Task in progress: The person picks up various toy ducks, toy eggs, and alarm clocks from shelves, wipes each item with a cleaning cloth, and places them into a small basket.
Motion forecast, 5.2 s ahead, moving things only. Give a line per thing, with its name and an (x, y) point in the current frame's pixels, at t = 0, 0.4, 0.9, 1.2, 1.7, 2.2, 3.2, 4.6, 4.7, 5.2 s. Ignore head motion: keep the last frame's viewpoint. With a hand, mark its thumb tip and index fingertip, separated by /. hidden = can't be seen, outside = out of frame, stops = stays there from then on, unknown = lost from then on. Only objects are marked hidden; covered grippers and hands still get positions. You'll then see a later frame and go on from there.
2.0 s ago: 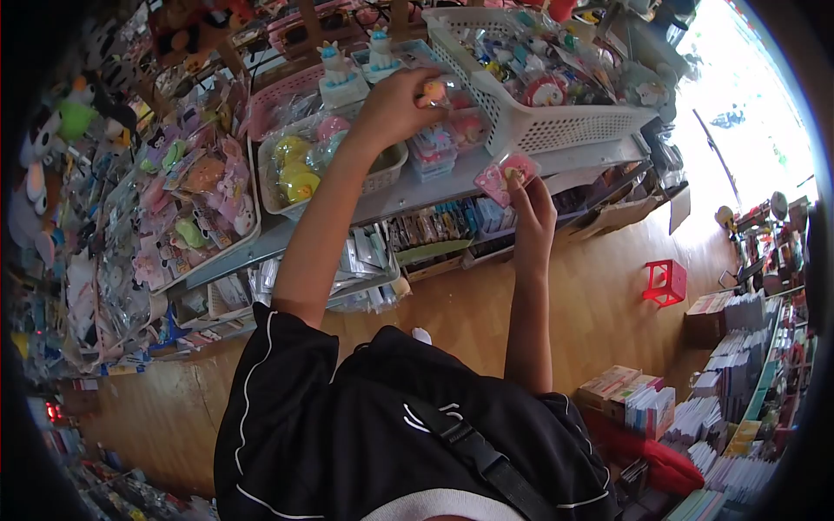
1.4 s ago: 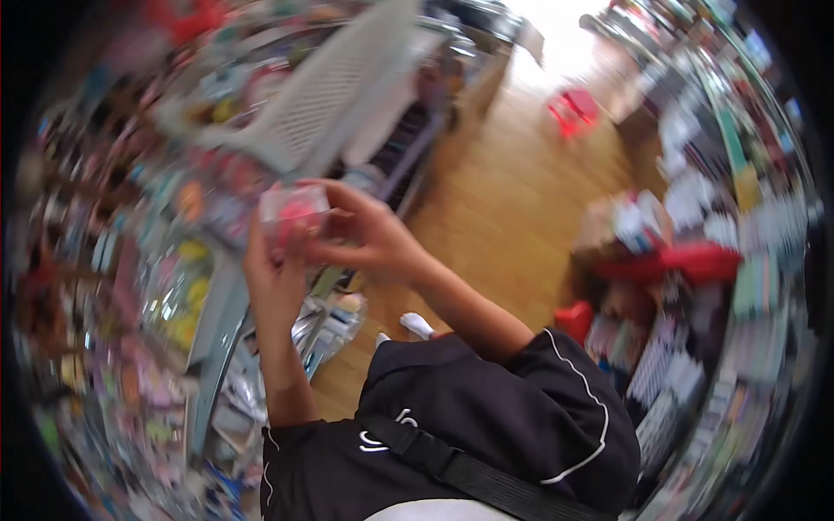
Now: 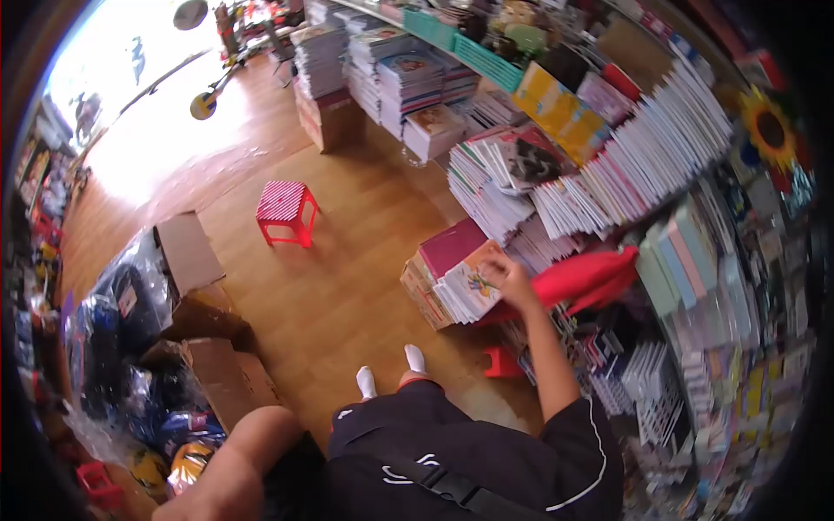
clear box with pink bear toy: hidden (243, 499) (309, 452) outside outside hidden hidden hidden hidden hidden
grey cleaning cloth: (532, 163) (522, 157) (426, 193) outside outside hidden hidden hidden hidden outside
right hand: (485, 268)/(482, 261) (530, 157)/(536, 154) (420, 175)/(416, 176) outside outside unknown

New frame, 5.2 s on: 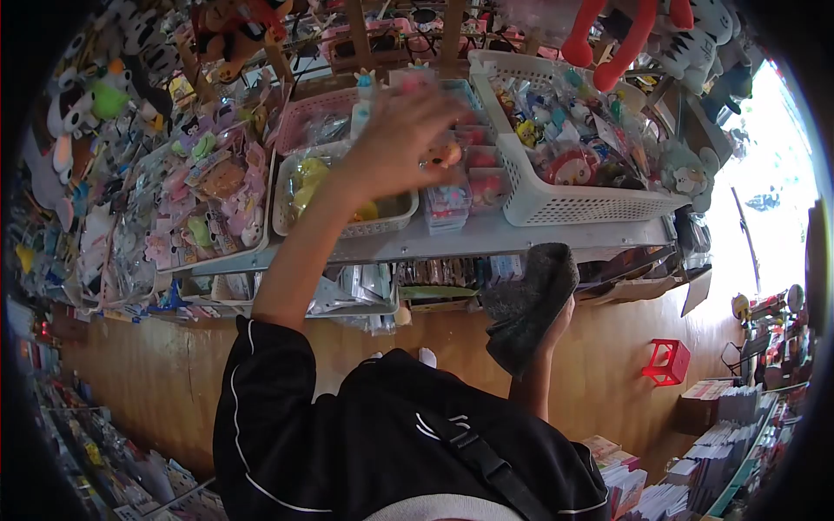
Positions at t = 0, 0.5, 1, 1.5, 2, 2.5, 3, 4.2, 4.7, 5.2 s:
orange toy egg in clear packet: (446, 154) (432, 176) (415, 224) (399, 274) (541, 95) (525, 134) stops
grey cleaning cloth: (532, 303) (531, 279) (425, 257) (449, 274) (552, 331) (552, 320) (503, 295) (312, 346) (309, 392) (343, 381)
clear box with pink toy: (487, 189) (487, 189) (487, 189) (487, 189) (487, 189) (487, 189) (497, 200) (288, 309) (293, 355) (318, 362)
left hand: (451, 149)/(454, 96) (405, 168)/(423, 162) (415, 277)/(423, 246) (368, 268)/(395, 251) (551, 109)/(533, 78) (500, 297)/(502, 276) (491, 219)/(488, 189) (264, 312)/(293, 307) (281, 356)/(286, 347) (283, 343)/(299, 334)
right hand: (564, 279)/(546, 268) (550, 279)/(541, 262) (437, 250)/(429, 241) (457, 258)/(455, 253) (578, 315)/(567, 311) (579, 308)/(571, 298) (522, 279)/(515, 271) (330, 363)/(307, 340) (313, 394)/(302, 376) (358, 362)/(339, 340)

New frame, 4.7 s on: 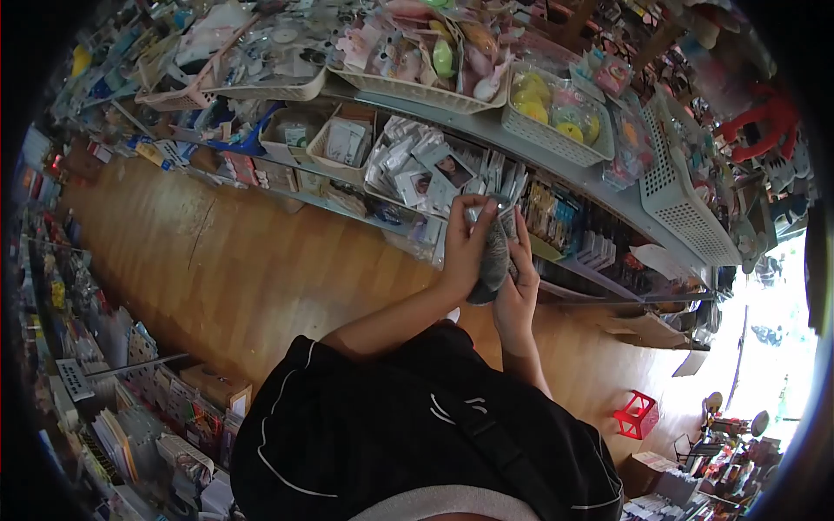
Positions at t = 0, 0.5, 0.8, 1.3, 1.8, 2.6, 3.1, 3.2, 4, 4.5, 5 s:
grey cleaning cloth: (493, 257) (528, 258) (569, 258) (671, 282) (662, 267) (660, 276) (651, 278) (649, 277) (666, 262) (661, 248) (656, 275)
clear box with pink toy: (485, 215) (513, 230) (557, 239) (676, 194) (658, 186) (650, 191) stops
clear box with pink toy: (644, 154) (644, 154) (644, 154) (644, 154) (644, 154) (644, 154) (645, 158) (648, 156) (672, 125) (667, 223) (660, 258)
left hand: (489, 206)/(485, 203) (500, 195)/(511, 196) (566, 236)/(560, 216) (673, 206)/(682, 184) (661, 196)/(662, 188) (645, 154)/(646, 140) (644, 171)/(643, 147) (648, 169)/(645, 146) (681, 129)/(659, 116) (672, 237)/(668, 224) (655, 273)/(650, 248)
right hand: (496, 260)/(495, 237) (560, 242)/(542, 219) (570, 253)/(570, 244) (683, 281)/(688, 274) (674, 265)/(674, 257) (674, 275)/(675, 267) (666, 276)/(668, 267) (666, 275)/(667, 268) (682, 267)/(683, 255) (669, 242)/(662, 237) (668, 268)/(659, 262)

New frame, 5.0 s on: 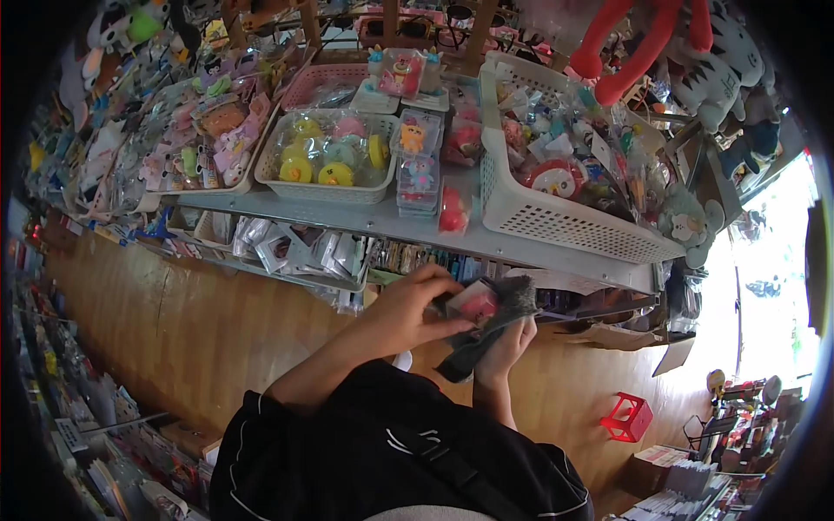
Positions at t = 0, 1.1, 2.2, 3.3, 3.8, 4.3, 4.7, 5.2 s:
grey cleaning cloth: (496, 319) (540, 338) (500, 312) (523, 343) (518, 345) (518, 344) (514, 340) (504, 337)
clear box with pink toy: (453, 208) (453, 208) (478, 291) (472, 184) (465, 174) (467, 177) (465, 186) (462, 188)
clear box with pink toy: (474, 303) (467, 128) (467, 136) stops
left hand: (462, 327)/(458, 292) (465, 152)/(469, 128) (470, 327)/(493, 287) (487, 195)/(465, 147) (471, 172)/(456, 140) (471, 197)/(474, 164) (463, 200)/(472, 173) (314, 393)/(312, 391)
right hand: (517, 306)/(503, 298) (582, 326)/(569, 312) (507, 307)/(497, 291) (559, 325)/(559, 294) (553, 331)/(548, 300) (550, 329)/(543, 300) (544, 325)/(537, 297) (527, 320)/(525, 291)

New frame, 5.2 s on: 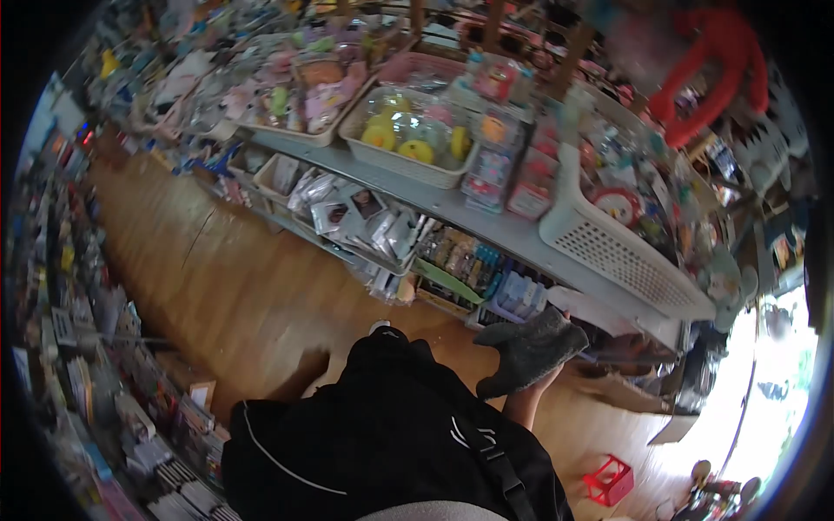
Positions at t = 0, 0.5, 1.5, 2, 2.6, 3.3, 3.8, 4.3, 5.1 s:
grey cleaning cloth: (532, 349) (453, 290) (248, 232) (232, 185) (182, 171) (192, 170) (174, 177) (162, 153) (171, 164)
left hand: (323, 361)/(323, 359) (327, 417)/(326, 418) (236, 381)/(239, 388) (148, 155)/(140, 153) (142, 122)/(133, 113) (130, 113)/(133, 107) (133, 68)/(133, 63) (203, 61)/(212, 48) (193, 58)/(204, 43)
right hand: (558, 337)/(562, 311) (479, 252)/(458, 236) (262, 197)/(260, 189) (240, 160)/(245, 150) (191, 152)/(192, 147) (203, 146)/(208, 146) (182, 161)/(191, 156) (170, 138)/(179, 131) (182, 148)/(188, 142)

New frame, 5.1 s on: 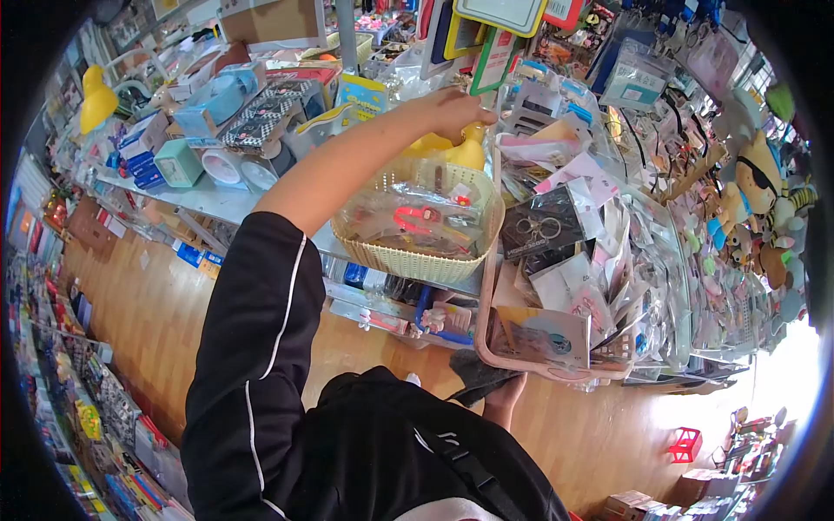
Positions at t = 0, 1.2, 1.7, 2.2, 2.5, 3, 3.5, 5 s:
grey cleaning cloth: (481, 375) (433, 387) (379, 383) (400, 375) (382, 349) (272, 279) (269, 283) (218, 221)
yellow toy ducks in clear bag: (453, 146) (427, 137) stops
blue alarm clock in clear box: (215, 102) (215, 102) (215, 102) (215, 102) (215, 102) (215, 102) (215, 102) (195, 156)
left hand: (449, 142)/(488, 122) (385, 5)/(370, 1) outside (223, 22)/(234, 24) (191, 122)/(166, 105) (245, 186)/(239, 141) (250, 181)/(239, 141) (175, 205)/(152, 175)
right hand: (530, 355)/(516, 336) (464, 367)/(456, 349) (410, 361)/(401, 343) (430, 353)/(419, 332) (407, 330)/(402, 300) (296, 269)/(304, 231) (292, 273)/(297, 240) (218, 223)/(250, 161)

